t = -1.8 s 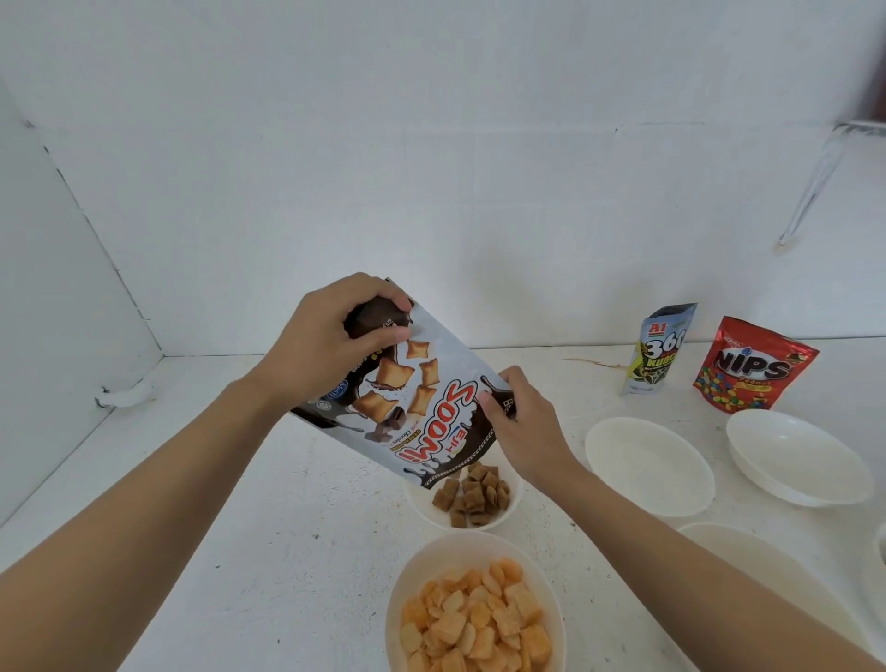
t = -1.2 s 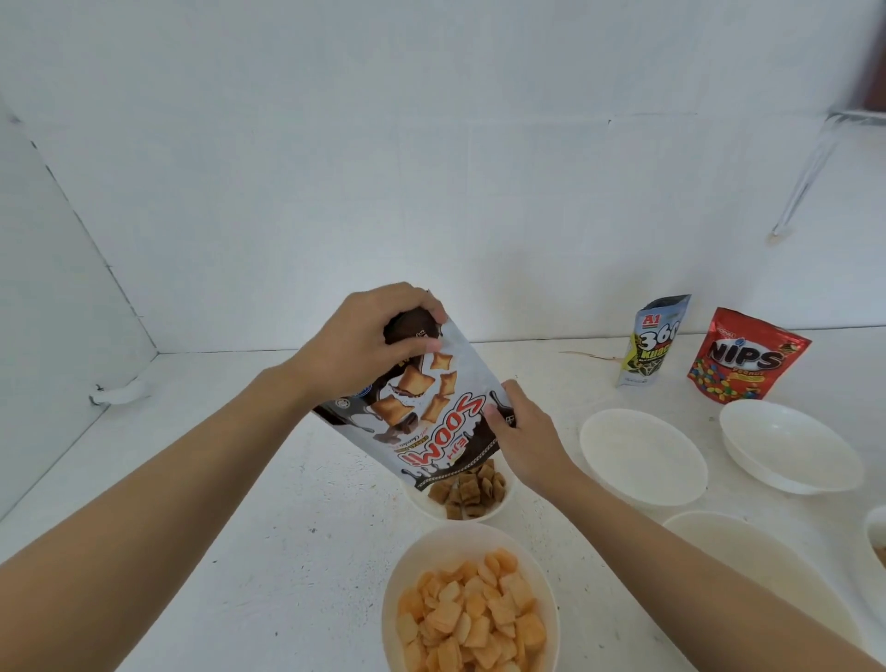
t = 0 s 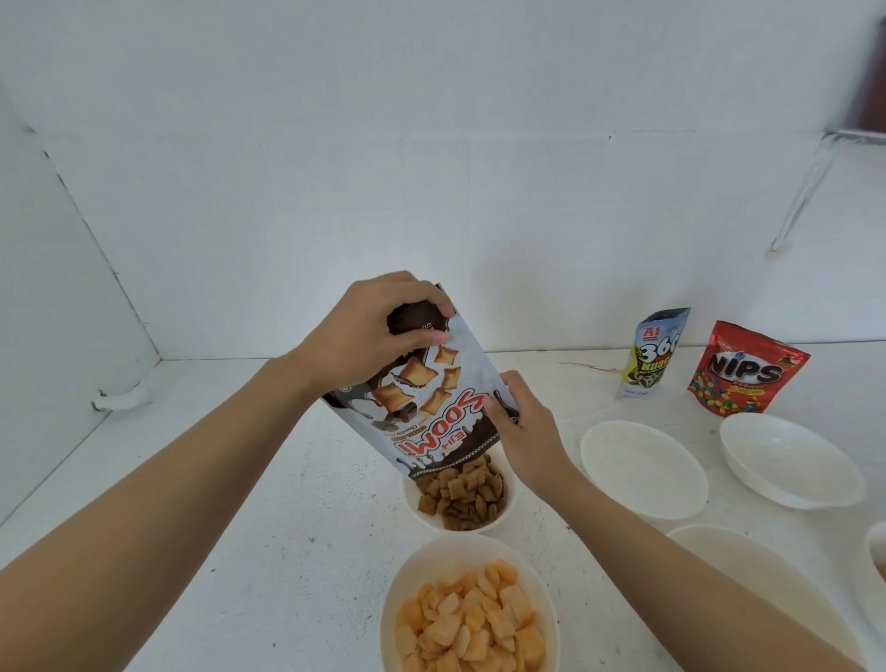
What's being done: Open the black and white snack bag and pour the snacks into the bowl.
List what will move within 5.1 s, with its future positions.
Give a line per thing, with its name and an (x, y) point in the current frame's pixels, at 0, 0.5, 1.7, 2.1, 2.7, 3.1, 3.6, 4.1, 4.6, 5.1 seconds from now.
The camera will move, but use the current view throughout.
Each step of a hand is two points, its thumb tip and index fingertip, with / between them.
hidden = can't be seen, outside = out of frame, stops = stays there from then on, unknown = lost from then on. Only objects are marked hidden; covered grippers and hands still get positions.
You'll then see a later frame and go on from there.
black and white Soomi snack bag: (422, 384) (425, 396) (462, 394) (418, 390) (369, 426) (374, 421) (372, 417) (401, 376) (394, 381) (405, 384)
left hand: (443, 332)/(451, 312) (374, 365)/(361, 324) (441, 337)/(438, 327) (383, 355)/(376, 321) (292, 424)/(301, 426) (334, 419)/(305, 386) (334, 408)/(318, 383) (354, 403)/(340, 362) (357, 405)/(318, 386) (355, 396)/(358, 392)
right hand: (488, 394)/(486, 390) (497, 404)/(495, 406) (507, 395)/(514, 381) (468, 379)/(471, 366) (438, 397)/(452, 380) (435, 378)/(445, 363) (429, 423)/(448, 393) (441, 423)/(461, 391) (429, 434)/(453, 414) (452, 432)/(501, 400)

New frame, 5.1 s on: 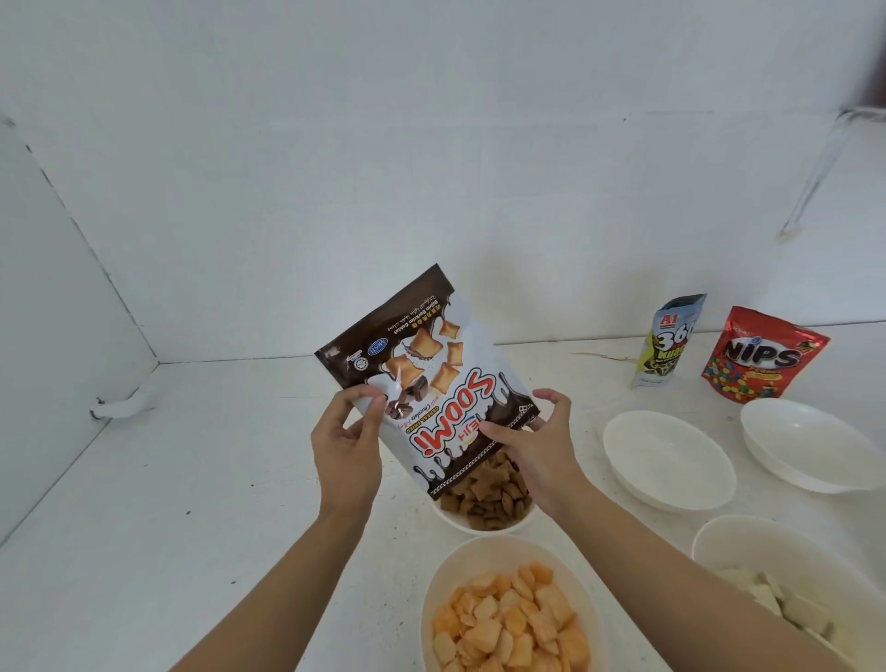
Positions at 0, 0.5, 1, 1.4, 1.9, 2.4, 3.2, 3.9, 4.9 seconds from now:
black and white Soomi snack bag: (428, 382) (440, 379) (469, 376) (481, 372) (483, 375) (484, 371) (484, 372) (559, 316) hidden
left hand: (378, 397)/(380, 392) (414, 416)/(421, 414) (438, 420)/(441, 402) (432, 414)/(441, 403) (445, 419)/(442, 407) (464, 427)/(457, 410) (444, 408)/(441, 382) (504, 243)/(515, 267) unknown
right hand: (478, 430)/(524, 395) (500, 421)/(516, 405) (519, 423)/(517, 399) (518, 424)/(517, 412) (514, 422)/(512, 414) (506, 421)/(512, 411) (523, 391)/(538, 366) (633, 272)/(637, 288) unknown

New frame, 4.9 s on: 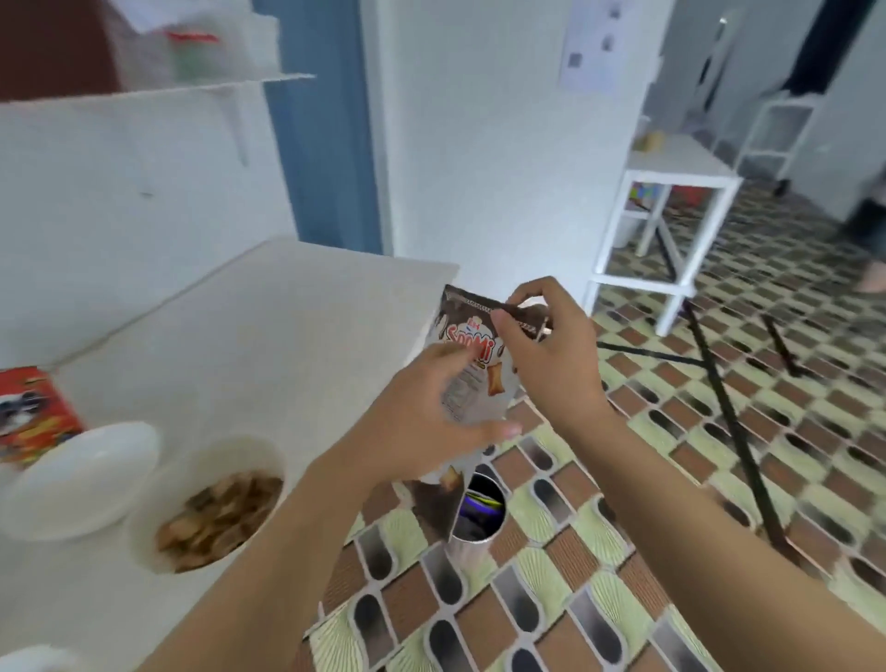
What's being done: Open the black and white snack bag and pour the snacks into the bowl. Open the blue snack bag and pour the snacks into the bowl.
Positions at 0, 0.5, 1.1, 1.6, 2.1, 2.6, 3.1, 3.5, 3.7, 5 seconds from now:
black and white Soomi snack bag: (471, 381) (507, 392) (501, 389) (475, 477) (475, 487) (475, 487) hidden hidden hidden hidden
left hand: (522, 423)/(491, 341) (515, 365)/(525, 349) (488, 368)/(480, 361) (452, 463)/(448, 467) (465, 440)/(465, 441) (437, 296)/(437, 295) (51, 501)/(38, 500) outside outside unknown
right hand: (500, 310)/(509, 308) (545, 307)/(530, 325) (532, 379)/(527, 375) (501, 471)/(495, 467) (495, 442)/(498, 445) (464, 290)/(467, 293) (142, 422)/(153, 422) outside outside unknown

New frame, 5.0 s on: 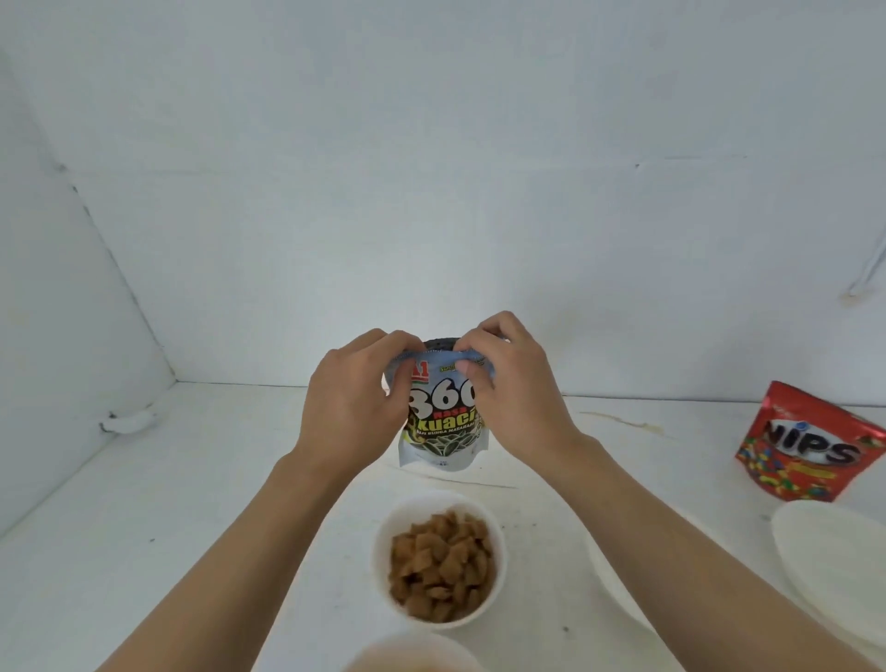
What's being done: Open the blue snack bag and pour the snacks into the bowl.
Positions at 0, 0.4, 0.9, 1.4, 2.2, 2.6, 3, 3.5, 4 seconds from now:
blue 360 Kuaci sunflower seed bag: (443, 407) (304, 502) (280, 548) (286, 561) (278, 567) (302, 573) (309, 567) (291, 588) (293, 589)
left hand: (408, 359)/(419, 350) (253, 457)/(261, 449) (242, 512)/(252, 509) (249, 511)/(257, 510) (232, 516)/(238, 539) (269, 529)/(277, 545) (259, 558)/(279, 546) (271, 554)/(280, 538) (274, 558)/(278, 545)
right hand: (466, 359)/(459, 355) (310, 454)/(304, 451) (273, 506)/(270, 503) (267, 516)/(270, 515) (285, 503)/(292, 509) (277, 494)/(286, 497) (273, 515)/(312, 497) (259, 525)/(272, 532) (267, 536)/(279, 536)

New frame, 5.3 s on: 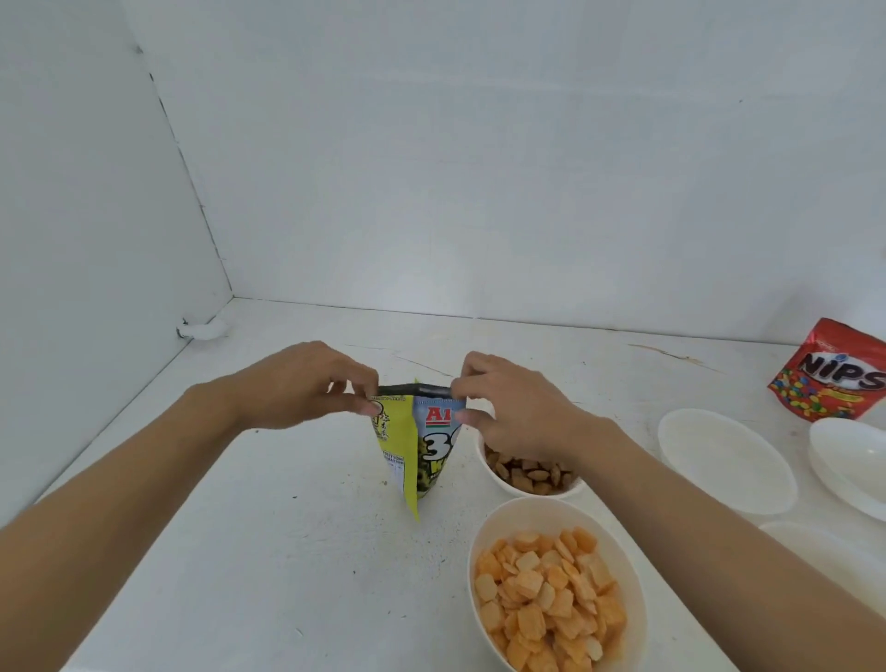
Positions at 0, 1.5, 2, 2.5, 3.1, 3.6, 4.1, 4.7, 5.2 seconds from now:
blue 360 Kuaci sunflower seed bag: (418, 439) (565, 353) (698, 393) (722, 406) (711, 422) (707, 422) (715, 420) (721, 435) (711, 435)
left hand: (383, 411)/(368, 414) (495, 362)/(505, 355) (625, 378)/(647, 376) (656, 373)/(671, 376) (670, 374)/(678, 383) (687, 367)/(696, 380) (687, 369)/(707, 378) (687, 397)/(703, 402) (685, 384)/(712, 394)
right hand: (455, 411)/(450, 405) (566, 288)/(558, 289) (737, 328)/(734, 334) (770, 358)/(771, 369) (756, 393)/(767, 402) (753, 402)/(767, 411) (758, 399)/(781, 409) (765, 394)/(775, 404) (750, 415)/(764, 419)

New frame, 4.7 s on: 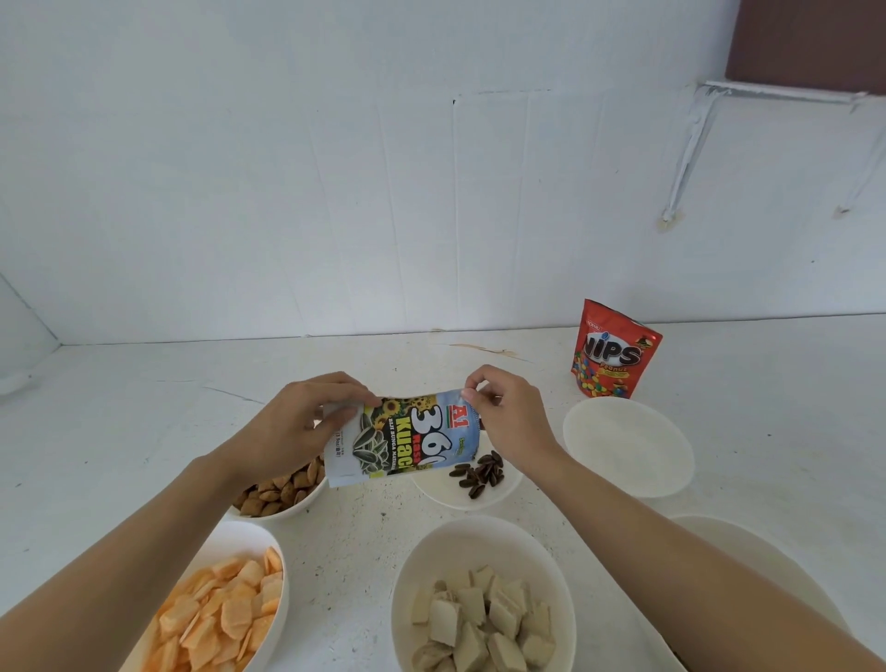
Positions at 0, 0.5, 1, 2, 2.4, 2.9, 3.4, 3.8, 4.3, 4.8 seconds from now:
blue 360 Kuaci sunflower seed bag: (403, 436) (402, 437) (404, 424) (420, 424) (414, 412) (413, 407) (405, 395) (411, 403) (427, 378) (454, 373)
left hand: (351, 403)/(377, 406) (359, 390)/(383, 397) (366, 374)/(385, 380) (367, 385)/(356, 388) (361, 368)/(378, 375) (382, 361)/(399, 356) (384, 356)/(388, 334) (395, 365)/(401, 344) (417, 338)/(417, 322) (431, 344)/(423, 300)
right hand: (468, 388)/(469, 397) (465, 410)/(474, 412) (470, 402)/(473, 403) (487, 396)/(484, 402) (484, 394)/(479, 398) (479, 392)/(477, 399) (468, 378)/(469, 384) (473, 393)/(476, 397) (474, 379)/(478, 379) (503, 387)/(503, 387)

